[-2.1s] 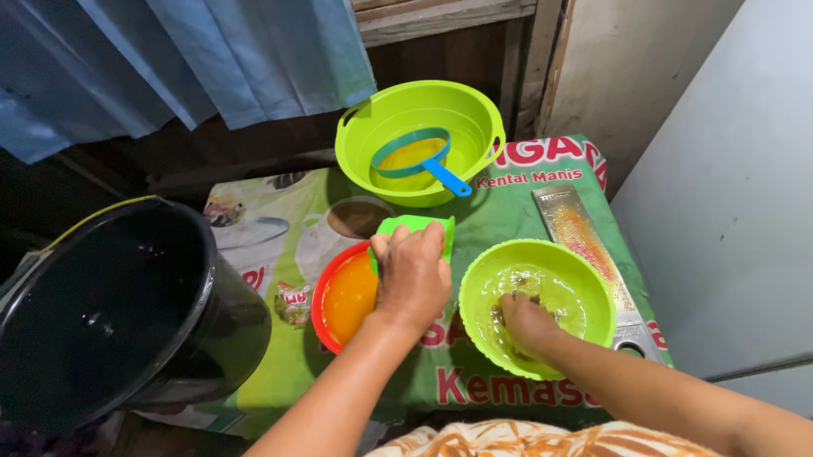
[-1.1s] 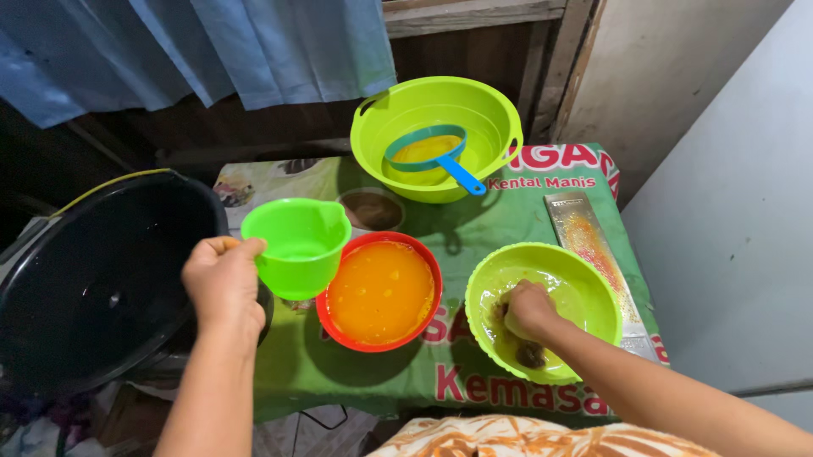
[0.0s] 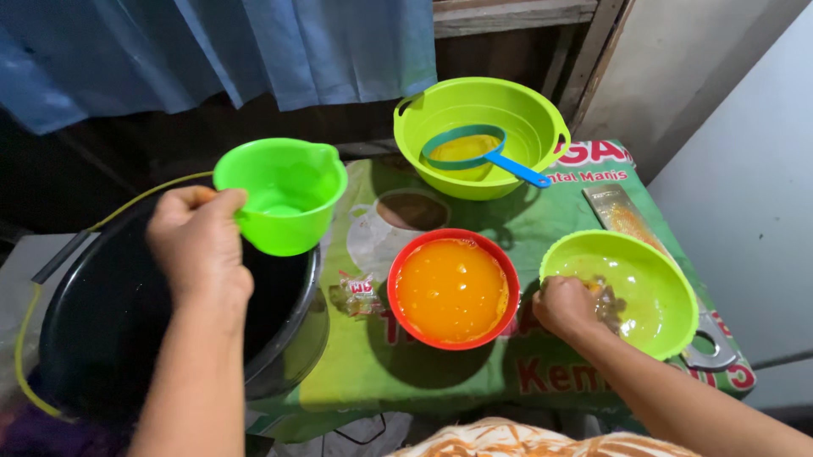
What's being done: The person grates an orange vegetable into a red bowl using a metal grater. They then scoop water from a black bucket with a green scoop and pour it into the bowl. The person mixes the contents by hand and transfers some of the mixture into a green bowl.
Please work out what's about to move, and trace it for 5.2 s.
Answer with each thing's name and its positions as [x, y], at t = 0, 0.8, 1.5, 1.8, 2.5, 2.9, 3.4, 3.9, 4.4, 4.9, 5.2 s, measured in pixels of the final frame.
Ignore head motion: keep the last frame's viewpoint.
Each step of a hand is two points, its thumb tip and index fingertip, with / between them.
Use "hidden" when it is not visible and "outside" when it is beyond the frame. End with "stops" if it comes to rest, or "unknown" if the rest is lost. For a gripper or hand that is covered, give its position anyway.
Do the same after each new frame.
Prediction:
green plastic scoop: [282, 194] [255, 209] [120, 296] [122, 309] [214, 318] [212, 289] [157, 233] [295, 163] [516, 193] [560, 253] [582, 251]
brown tamarind pulp: [605, 305] [540, 309] [561, 307] [561, 307] [561, 307] [561, 307] [561, 307] [561, 307] [561, 307] [571, 324] [563, 322]
left hand: [239, 192]/[220, 195] [214, 203]/[192, 207] [85, 306]/[59, 313] [126, 306]/[110, 303] [193, 304]/[181, 307] [171, 295]/[157, 303] [105, 242]/[86, 251] [242, 159]/[226, 161] [474, 177]/[461, 176] [546, 232]/[540, 226] [570, 236]/[574, 229]
right hand: [538, 294]/[546, 297] [529, 273]/[538, 246] [223, 246]/[213, 232] [225, 249]/[213, 237] [228, 243]/[220, 230] [239, 214]/[239, 202] [257, 175]/[256, 169] [389, 112]/[387, 108] [600, 173]/[595, 179] [571, 259]/[564, 263] [563, 280]/[554, 272]

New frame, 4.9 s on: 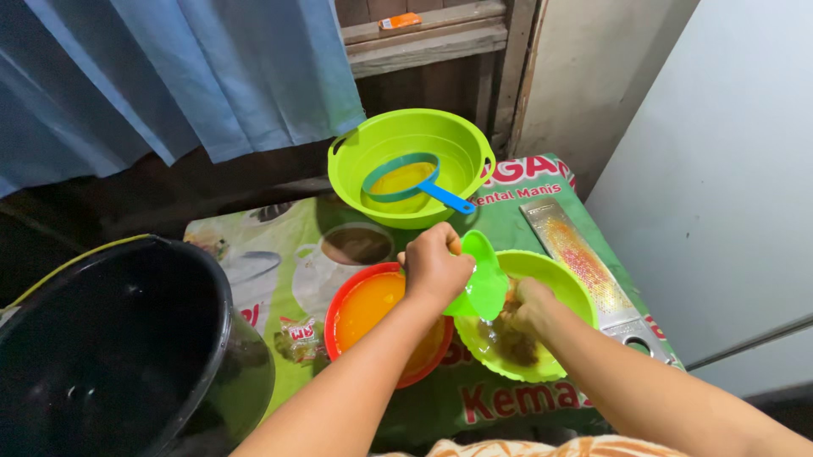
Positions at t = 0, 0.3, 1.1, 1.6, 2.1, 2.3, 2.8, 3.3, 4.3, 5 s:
green plastic scoop: [478, 277] [494, 275] [493, 245] [489, 240] [487, 256] [488, 262] [481, 269] [482, 271] [485, 275] [456, 265]
brown tamarind pulp: [512, 340] [511, 337] [520, 327] [523, 331] [511, 330] [513, 337] [507, 334] [510, 330] [519, 317] [519, 307]
left hand: [463, 257]/[456, 253] [485, 259]/[487, 252] [495, 259]/[499, 254] [481, 256]/[486, 253] [478, 258]/[483, 253] [480, 260]/[483, 254] [472, 267]/[475, 259] [474, 266]/[475, 258] [479, 269]/[477, 259] [449, 261]/[443, 255]
right hand: [511, 274]/[504, 279] [510, 294]/[501, 287] [539, 295]/[531, 281] [562, 329]/[551, 311] [509, 287]/[510, 274] [488, 322]/[497, 309] [499, 349]/[492, 319] [517, 323]/[508, 319] [517, 326]/[513, 325] [493, 343]/[493, 302]

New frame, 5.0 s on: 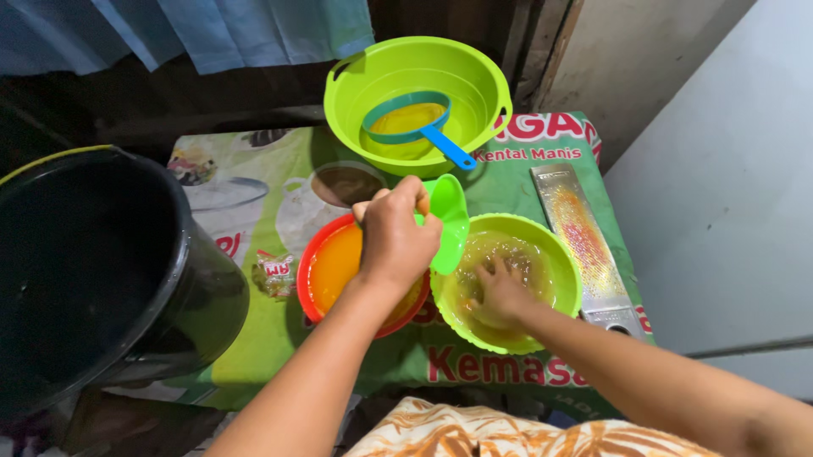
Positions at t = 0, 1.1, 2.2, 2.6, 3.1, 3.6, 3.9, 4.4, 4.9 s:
green plastic scoop: [443, 221] [177, 179] [82, 289] [82, 297] [73, 315] stops
brown tamarind pulp: [503, 273] [476, 278] hidden hidden hidden hidden hidden [478, 270] [478, 278]
left hand: [429, 216]/[422, 209] [78, 200]/[50, 215] [22, 373]/outside [52, 379]/[10, 376] [263, 228]/[259, 219] [337, 243]/[332, 228] [289, 224]/[282, 211] [366, 272]/[363, 258] [457, 329]/[432, 269]
right hand: [470, 305]/[478, 264] [478, 276]/[477, 252] [60, 241]/[38, 237] [107, 232]/[87, 225] [324, 179]/[315, 165] [470, 302]/[468, 262] [486, 306]/[476, 279] [484, 272]/[494, 280] [463, 307]/[463, 279]

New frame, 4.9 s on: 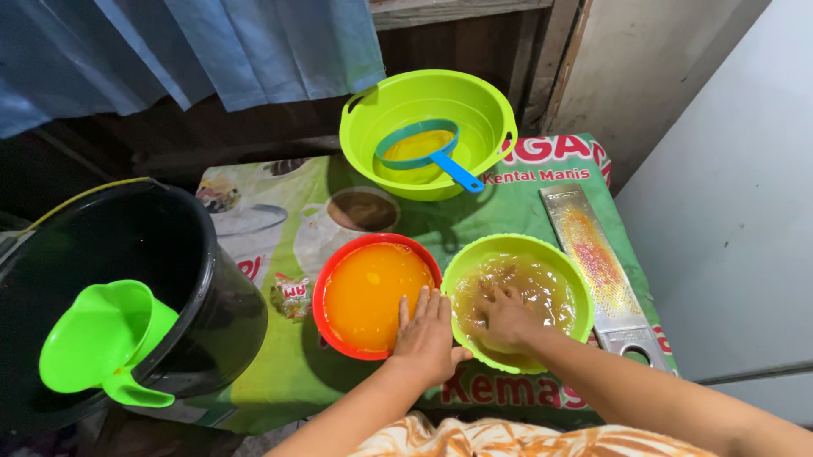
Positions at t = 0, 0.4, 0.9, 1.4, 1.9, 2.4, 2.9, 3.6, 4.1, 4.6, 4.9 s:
left hand: [468, 354]/[444, 293] [468, 350]/[445, 296] [465, 359]/[445, 286] [462, 357]/[443, 287] [463, 356]/[444, 288] [453, 347]/[450, 260] [447, 343]/[448, 267] stops
right hand: [475, 332]/[476, 304] [511, 351]/[502, 323] [507, 317]/[495, 310] [512, 296]/[508, 290] [512, 281]/[515, 287] [500, 309]/[483, 276] [475, 341]/[472, 313] [499, 324]/[490, 318] [508, 297]/[500, 282] [513, 288]/[511, 278] [512, 292]/[511, 288]

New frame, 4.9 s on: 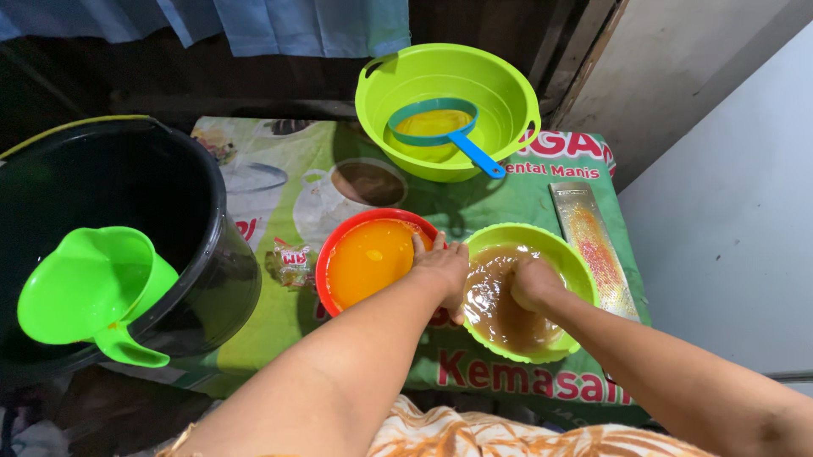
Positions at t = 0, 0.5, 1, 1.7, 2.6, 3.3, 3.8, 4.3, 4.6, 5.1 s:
brown tamarind pulp: hidden hidden hidden [510, 270] hidden hidden hidden [486, 308] [504, 282] [523, 277]
right hand: [518, 278]/[516, 274] [480, 310]/[479, 276] [488, 328]/[491, 322] [517, 280]/[519, 285] [522, 288]/[522, 287] [479, 299]/[479, 260] [483, 321]/[490, 314] [483, 304]/[474, 298] [509, 284]/[502, 284] [522, 283]/[513, 279]

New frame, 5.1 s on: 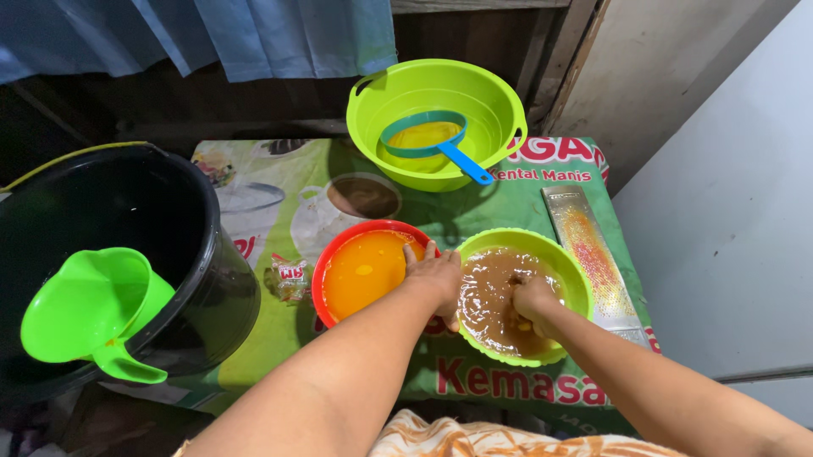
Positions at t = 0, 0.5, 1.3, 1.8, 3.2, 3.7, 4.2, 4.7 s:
brown tamarind pulp: [518, 284] [519, 300] [519, 289] hidden [500, 293] [518, 300] stops
right hand: [518, 290]/[508, 286] [522, 299]/[516, 297] [513, 284]/[520, 287] [470, 298]/[479, 267] [499, 285]/[506, 302] [519, 294]/[507, 295] [524, 291]/[513, 292] [528, 298]/[517, 292]

